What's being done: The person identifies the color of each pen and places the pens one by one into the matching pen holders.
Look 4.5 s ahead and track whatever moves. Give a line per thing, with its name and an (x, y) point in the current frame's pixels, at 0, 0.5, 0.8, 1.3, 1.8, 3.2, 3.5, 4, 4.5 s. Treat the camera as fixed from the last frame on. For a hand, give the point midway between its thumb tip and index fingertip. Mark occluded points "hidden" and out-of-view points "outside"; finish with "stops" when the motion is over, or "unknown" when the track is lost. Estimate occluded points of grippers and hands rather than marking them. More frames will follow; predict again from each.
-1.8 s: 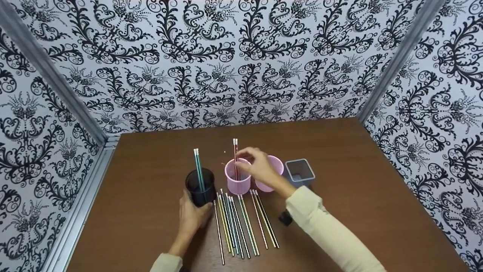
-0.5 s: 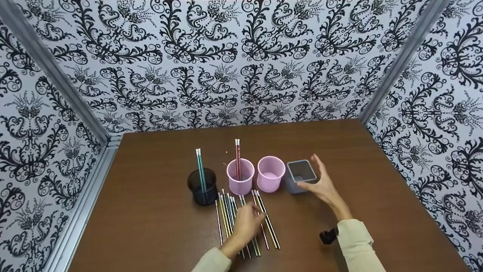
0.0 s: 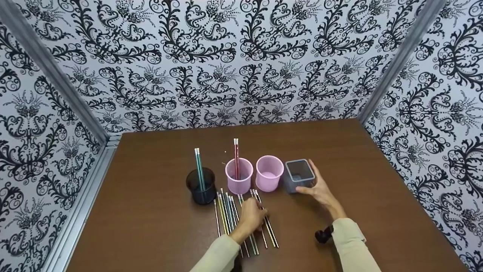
black pencil: (268, 221) (268, 219) (268, 219) (266, 217) (272, 223) (288, 152) (289, 160) (293, 172) (294, 163)
left hand: (265, 213) (268, 216) (269, 214) (267, 213) (273, 219) (289, 154) (290, 161) (295, 172) (297, 173)

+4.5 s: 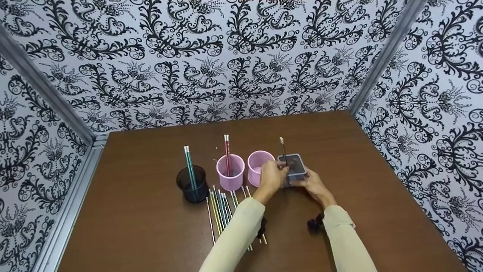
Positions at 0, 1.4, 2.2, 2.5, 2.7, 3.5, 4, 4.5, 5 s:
yellow pencil: (256, 224) (256, 224) (256, 224) (253, 217) (251, 215) (247, 217) (248, 202) (242, 154) (248, 144)
left hand: (289, 168) (251, 206) (254, 213) (254, 214) (254, 213) (252, 213) (251, 200) (246, 160) (251, 146)
right hand: (293, 175) (302, 184) (266, 178) (263, 176) stops

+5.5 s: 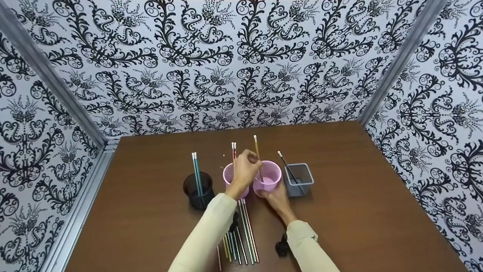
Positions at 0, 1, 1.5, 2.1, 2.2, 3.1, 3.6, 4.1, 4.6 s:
red pencil: (251, 231) (251, 231) (251, 231) (251, 231) (251, 231) (251, 231) (240, 240) stops
left hand: (260, 162) (259, 169) (253, 174) (233, 183) (231, 186) (235, 186) (239, 180) stops
right hand: (267, 183) (267, 183) (267, 184) (270, 189) (274, 193) (254, 222) (253, 225) (255, 229) (256, 220)

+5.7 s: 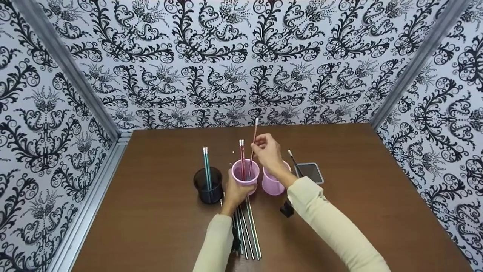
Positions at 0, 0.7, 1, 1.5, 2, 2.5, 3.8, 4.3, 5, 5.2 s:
red pencil: (253, 148) (249, 156) stops
left hand: (249, 179) (248, 179) (248, 180) (248, 179) (248, 179) (248, 179) (244, 198) (252, 207) stops
right hand: (255, 146) (250, 157) (248, 161) (247, 164) (248, 165) (249, 165) (286, 190) (280, 185) (278, 182) (276, 181)

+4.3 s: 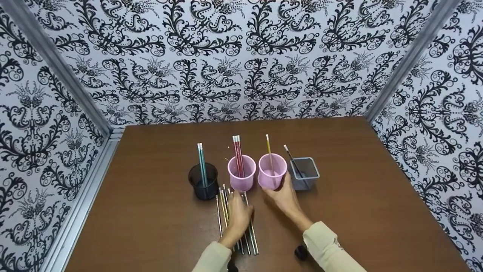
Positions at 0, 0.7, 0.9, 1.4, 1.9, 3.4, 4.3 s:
yellow pencil: (252, 227) (254, 226) (253, 226) (257, 227) (257, 223) (258, 147) (262, 157)
left hand: (248, 202) (249, 201) (250, 201) (255, 205) (262, 204) (251, 130) (262, 148)

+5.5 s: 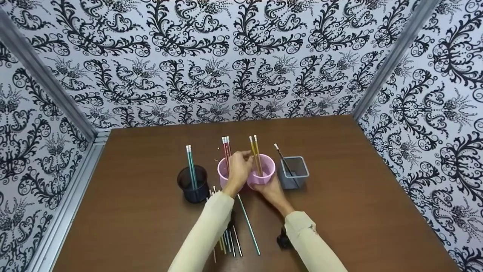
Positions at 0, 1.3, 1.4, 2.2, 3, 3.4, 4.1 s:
teal pencil: (249, 225) (249, 225) (249, 225) (248, 226) (249, 227) (243, 229) (216, 199)
left hand: (253, 157) (208, 208) (201, 210) (189, 188) (197, 184) stops
right hand: (260, 177) (267, 187) (269, 191) (247, 212) (246, 216) (238, 218) (216, 189)

